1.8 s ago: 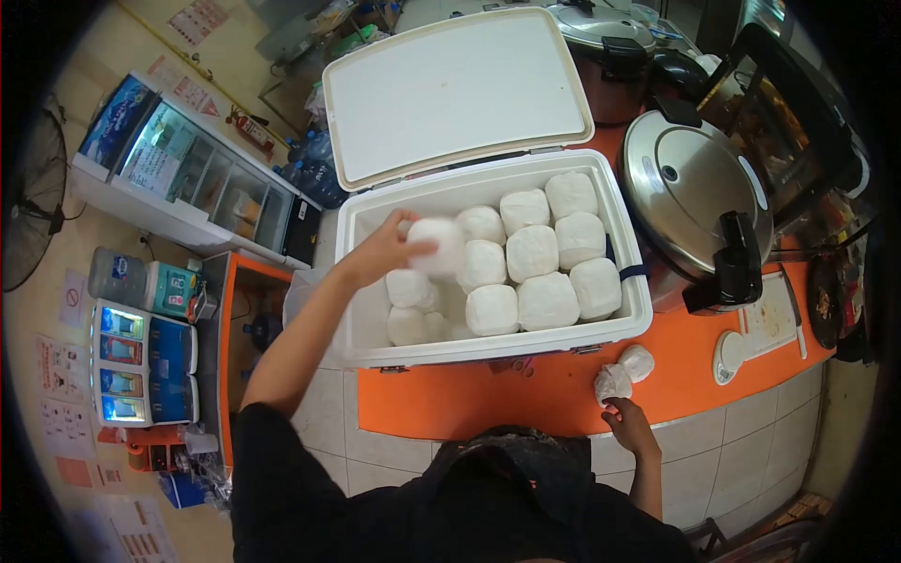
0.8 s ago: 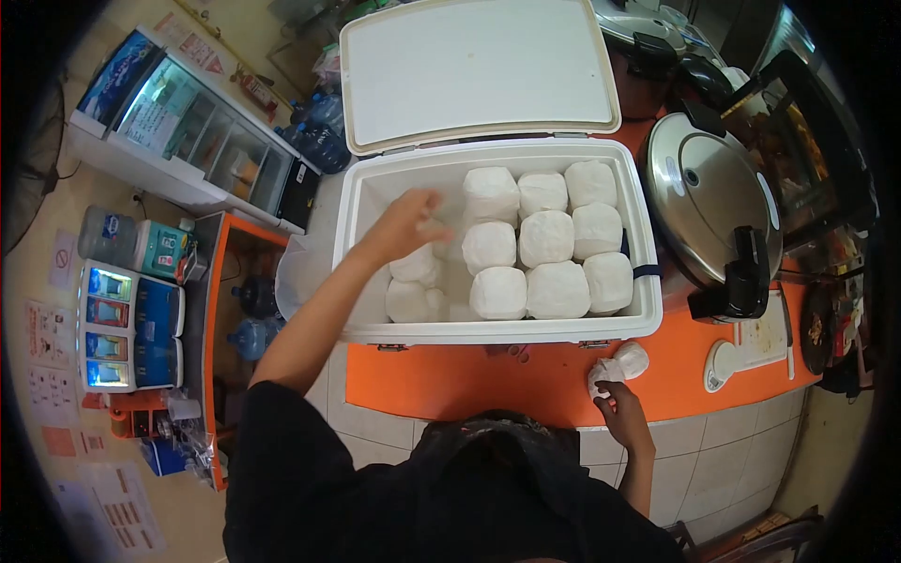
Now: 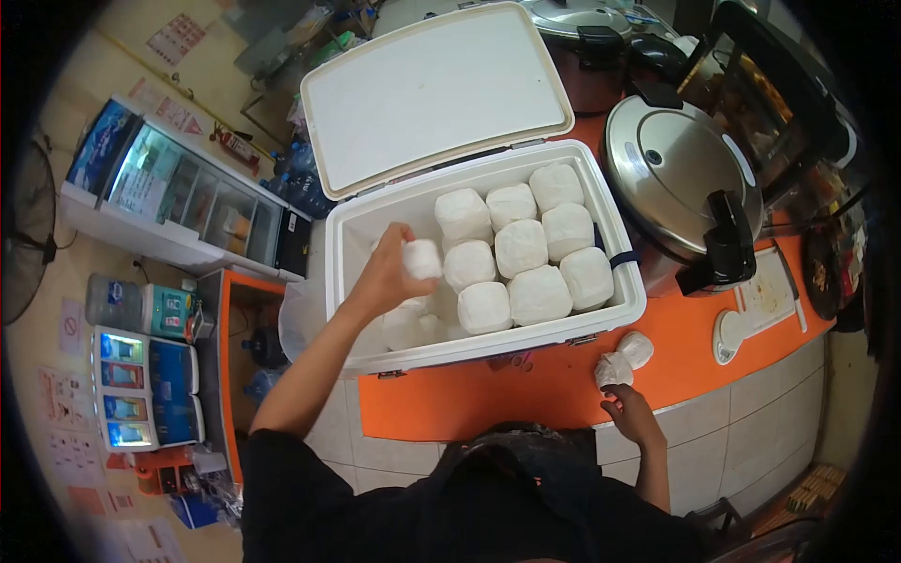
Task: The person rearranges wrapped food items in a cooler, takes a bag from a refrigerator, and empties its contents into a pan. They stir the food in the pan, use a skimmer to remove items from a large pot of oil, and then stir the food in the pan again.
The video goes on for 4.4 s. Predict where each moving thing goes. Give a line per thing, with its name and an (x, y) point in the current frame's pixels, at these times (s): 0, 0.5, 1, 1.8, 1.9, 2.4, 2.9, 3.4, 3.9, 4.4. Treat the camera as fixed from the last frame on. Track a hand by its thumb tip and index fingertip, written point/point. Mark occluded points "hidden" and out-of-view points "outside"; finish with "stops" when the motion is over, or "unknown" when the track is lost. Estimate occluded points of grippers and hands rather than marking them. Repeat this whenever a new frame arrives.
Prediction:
white wrapped rice ball: (420, 260) (468, 244) stops
white wrapped rice ball: (403, 327) (403, 327) (406, 331) (478, 301) (477, 301) (472, 316) stops
white wrapped rice ball: hidden hidden hidden hidden hidden (412, 336) (412, 336) (427, 338) (442, 339) (456, 339)
left hand: (437, 284)/(418, 244) (437, 281)/(432, 253) (394, 334)/(418, 323) (470, 296)/(464, 280) (467, 295)/(460, 278) (351, 316)/(350, 304) (312, 379)/(307, 372) (342, 380)/(338, 376) (333, 389)/(335, 385) (336, 399)/(341, 392)
right hand: (604, 406)/(605, 392) (607, 405)/(608, 392) (600, 400)/(601, 386) (603, 397)/(604, 383) (606, 400)/(607, 385) (554, 371)/(549, 353) (396, 331)/(395, 334) (419, 344)/(421, 343) (418, 348)/(420, 346) (423, 343)/(426, 340)

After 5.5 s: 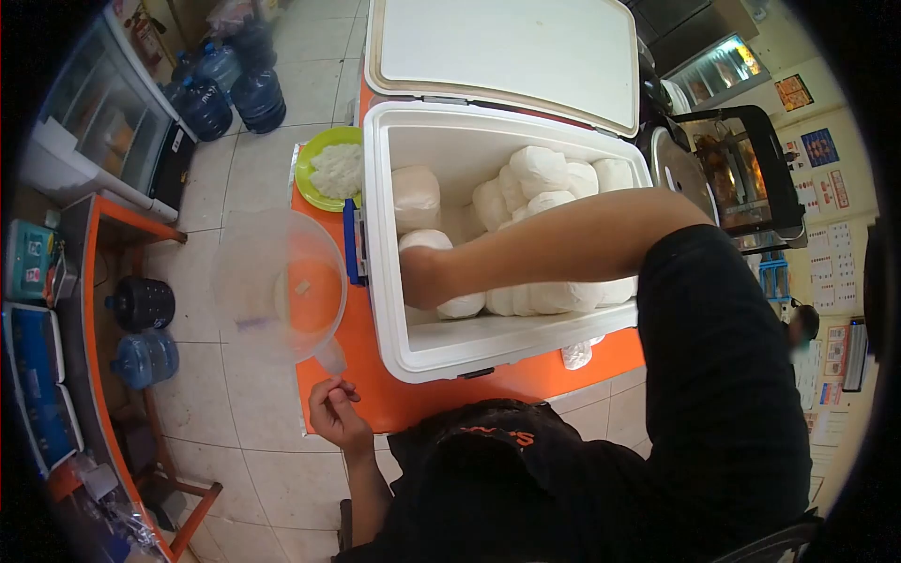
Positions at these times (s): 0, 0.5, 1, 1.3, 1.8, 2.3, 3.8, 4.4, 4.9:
white wrapped rice ball: (427, 246) (439, 245) (463, 252) stops
white wrapped rice ball: (415, 194) (415, 194) (415, 194) (415, 194) (455, 187) stops
left hand: (332, 388)/(336, 379) (333, 395)/(335, 387) (313, 402)/(314, 391) (307, 385)/(309, 374) (303, 399)/(304, 383) (332, 402)/(332, 381) (424, 340)/(430, 302) (422, 342)/(435, 311) (431, 344)/(439, 314)
right hand: (412, 291)/(405, 284) (423, 294)/(417, 286) (450, 273)/(446, 271) (407, 272)/(395, 263) (434, 245)/(425, 240) (447, 273)/(438, 257) unknown

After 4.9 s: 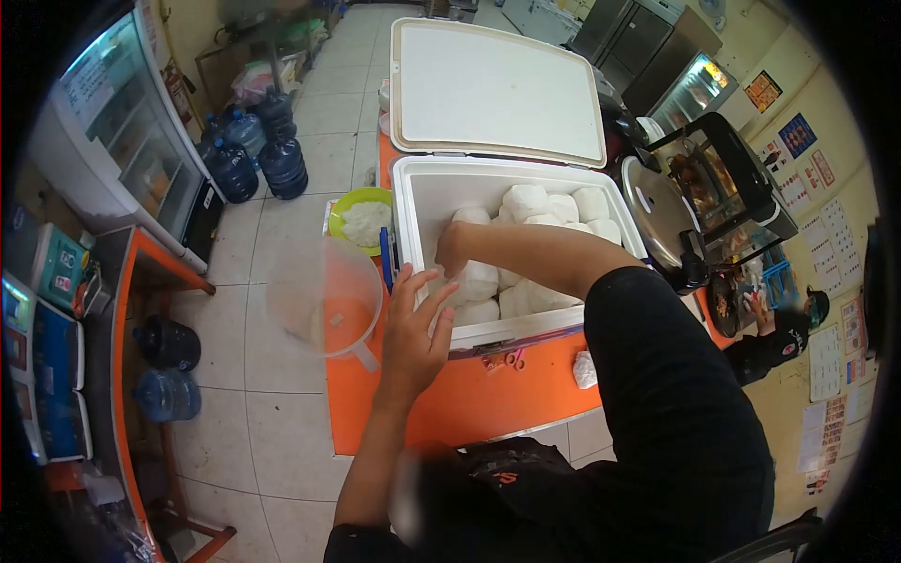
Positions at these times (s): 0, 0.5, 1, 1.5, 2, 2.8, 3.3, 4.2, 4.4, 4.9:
glass refrigerator door: (145, 141) (145, 141) (145, 141) (145, 141) (94, 108) (121, 71) (180, 27) (175, 22) (177, 20) (168, 24)
clear plastic bag of sliced meat: hidden hidden hidden hidden hidden (94, 113) (94, 113) (97, 106) (102, 94) (94, 104)
left hand: (449, 313)/(454, 290) (464, 330)/(450, 294) (303, 499)/(303, 497) (145, 408)/(140, 401) (94, 134)/(76, 152) (106, 128)/(103, 132) (92, 103)/(81, 111) (82, 122)/(81, 120) (86, 108)/(89, 100) (82, 113)/(79, 108)
right hand: (450, 275)/(452, 264) (485, 288)/(485, 272) (345, 485)/(351, 476) (229, 417)/(234, 411) (157, 210)/(158, 205) (126, 80)/(129, 75) (180, 57)/(186, 56) (177, 44)/(197, 21) (177, 44)/(197, 21) (165, 57)/(184, 32)

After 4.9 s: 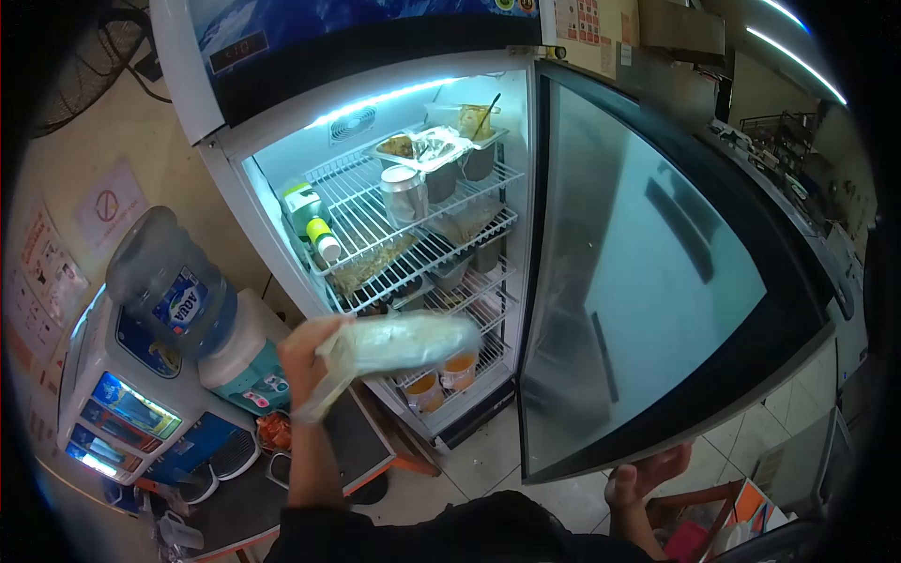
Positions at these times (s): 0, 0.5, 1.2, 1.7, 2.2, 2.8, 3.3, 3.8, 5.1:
glass refrigerator door: (648, 267) (454, 262) (454, 286) (454, 286) (454, 286) hidden hidden hidden hidden
clear plastic bag of sliced meat: (394, 348) (368, 506) (545, 458) (732, 389) (779, 319) (788, 274) (769, 217) (751, 189) (700, 138)
left hand: (350, 346)/(345, 322) (345, 498)/(343, 487) (517, 434)/(530, 429) (734, 369)/(738, 366) (779, 305)/(777, 299) (746, 285)/(741, 288) (750, 192)/(747, 195) (699, 138)/(694, 142) (685, 127)/(683, 124)
right hand: (619, 471)/(688, 438) (409, 440)/(425, 389) (584, 392)/(575, 379) (734, 407)/(723, 395) (785, 320)/(774, 318) (798, 273)/(791, 271) (778, 214)/(771, 214) (758, 186)/(752, 187) (705, 133)/(700, 135)

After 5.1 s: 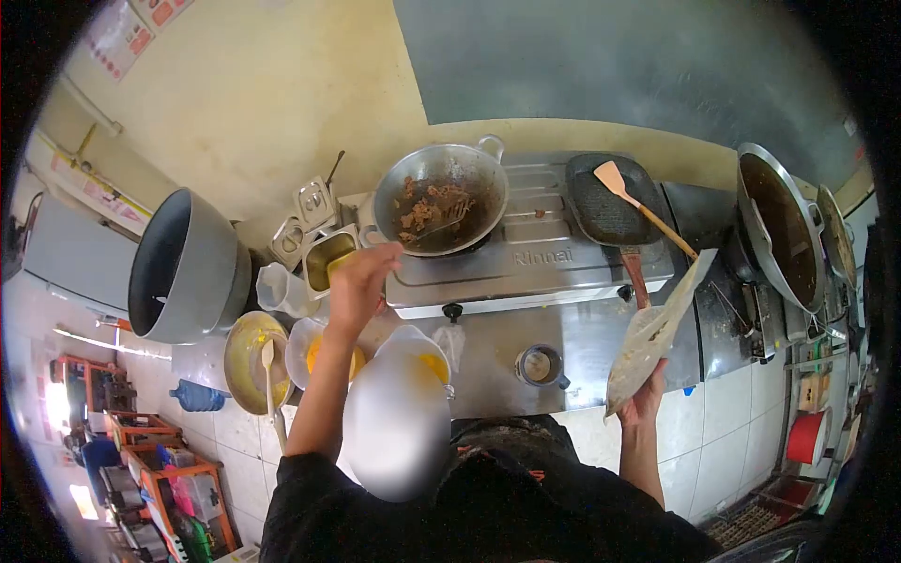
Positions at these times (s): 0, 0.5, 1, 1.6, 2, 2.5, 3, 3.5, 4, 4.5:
clear plastic bag of sliced meat: (649, 338) (650, 338) (655, 335) (583, 224) (454, 155) (411, 151) (406, 138) (418, 133) (418, 129) (428, 128)
metal slotted spatula: (422, 234) (396, 235) (464, 220) (500, 237) (515, 244) stops
left hand: (392, 265)/(398, 250) (342, 257)/(346, 249) (424, 307)/(428, 285) (506, 321)/(516, 302) (409, 166)/(385, 126) (379, 127)/(379, 125) (369, 111)/(367, 108) (378, 159)/(373, 153) (375, 143)/(370, 143) (374, 141)/(374, 143)
right hand: (668, 356)/(640, 337) (668, 356)/(641, 338) (675, 361)/(651, 340) (621, 266)/(625, 247) (491, 147)/(504, 129) (424, 110)/(426, 105) (411, 92)/(418, 92) (415, 88)/(422, 90) (438, 91)/(441, 97) (456, 92)/(460, 95)

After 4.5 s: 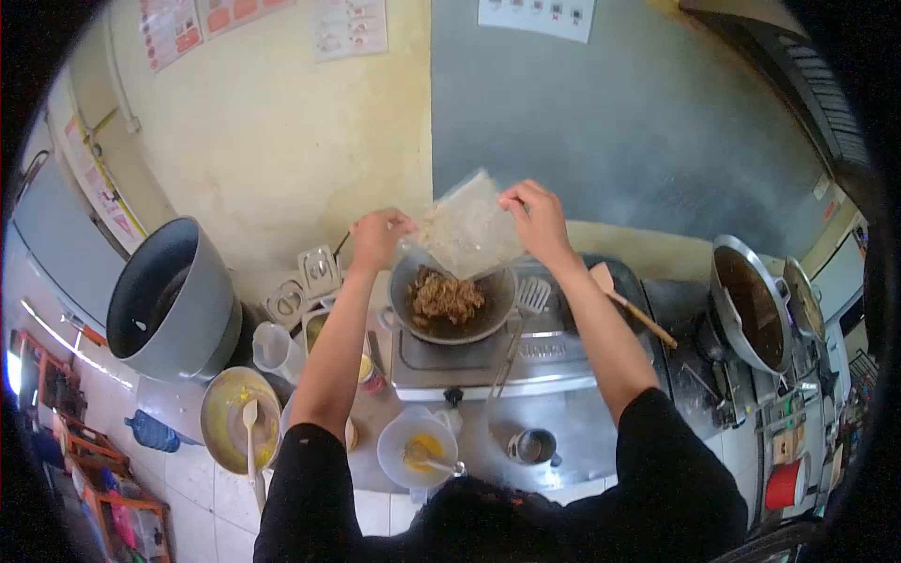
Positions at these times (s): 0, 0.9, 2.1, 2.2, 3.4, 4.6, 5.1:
clear plastic bag of sliced meat: (470, 225) (469, 253) (456, 259) (460, 259) (496, 269) (474, 268) (616, 348)
black stove knob: (453, 396) (453, 396) (454, 396) (454, 398) (456, 393) (452, 391) (565, 466)
left hand: (411, 226)/(409, 227) (449, 185)/(447, 183) (438, 200)/(436, 200) (442, 201)/(440, 199) (479, 216)/(471, 210) (462, 214)/(453, 208) (647, 285)/(648, 278)
right hand: (509, 200)/(510, 202) (459, 406)/(450, 415) (447, 396)/(448, 404) (454, 404)/(451, 416) (449, 399)/(449, 402) (444, 391)/(446, 399) (597, 517)/(595, 507)

